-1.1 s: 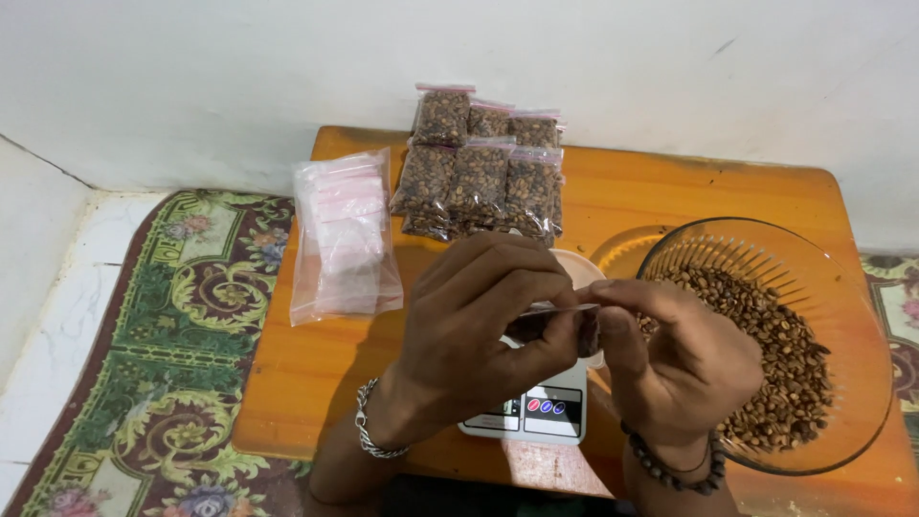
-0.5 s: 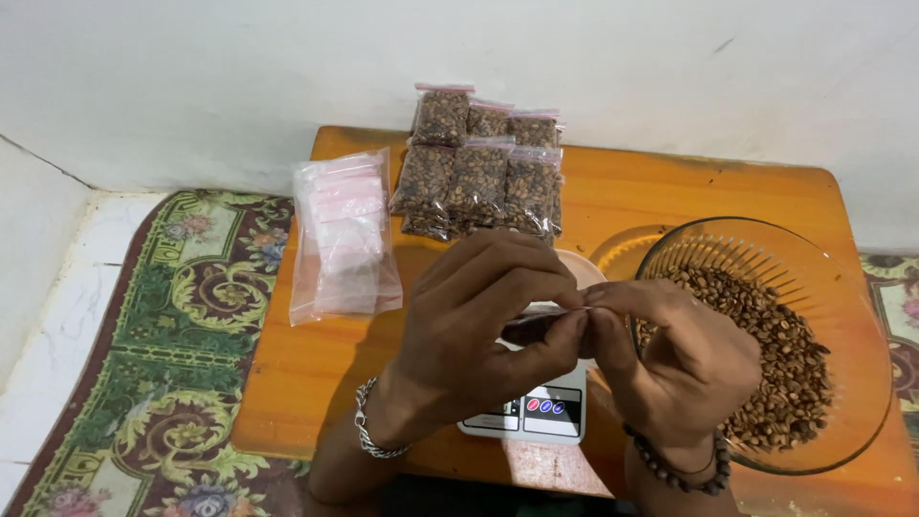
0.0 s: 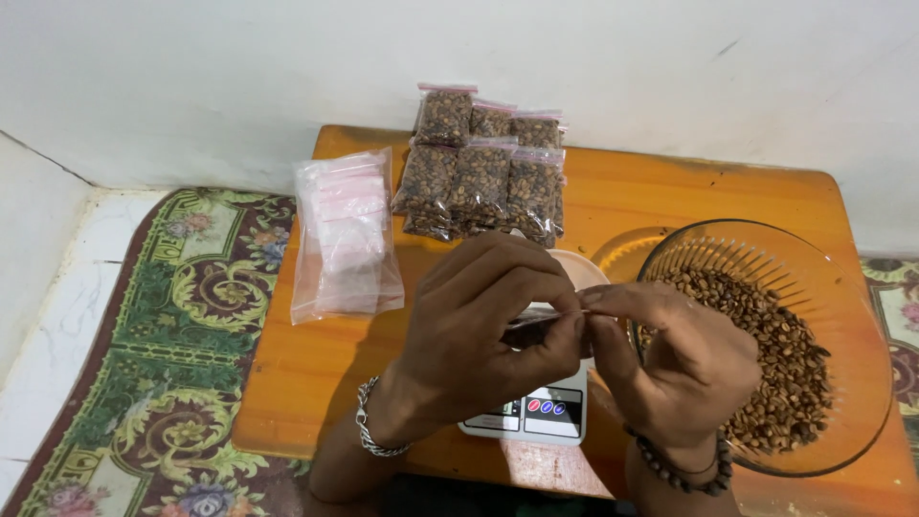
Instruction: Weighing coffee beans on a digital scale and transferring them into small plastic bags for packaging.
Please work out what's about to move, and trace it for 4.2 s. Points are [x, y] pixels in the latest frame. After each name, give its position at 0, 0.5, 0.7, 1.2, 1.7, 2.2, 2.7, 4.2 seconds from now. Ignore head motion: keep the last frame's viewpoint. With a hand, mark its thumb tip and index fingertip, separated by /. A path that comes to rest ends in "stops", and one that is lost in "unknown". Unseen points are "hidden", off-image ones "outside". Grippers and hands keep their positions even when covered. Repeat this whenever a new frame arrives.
small zip bag of coffee beans: [541, 329] [537, 330] [539, 327] [568, 323] [552, 327] [549, 334] [597, 335] [436, 124]
left hand: [570, 291]/[565, 309] [574, 299]/[567, 310] [585, 305]/[575, 308] [569, 301]/[565, 300] [566, 301]/[562, 311] [584, 311]/[575, 316] [569, 311]/[553, 317] [430, 152]/[395, 112]
right hand: [595, 310]/[590, 304] [581, 315]/[581, 310] [588, 312]/[587, 306] [615, 302]/[613, 295] [602, 314]/[599, 300] [603, 318]/[598, 313] [664, 303]/[655, 302] [838, 306]/[825, 276]

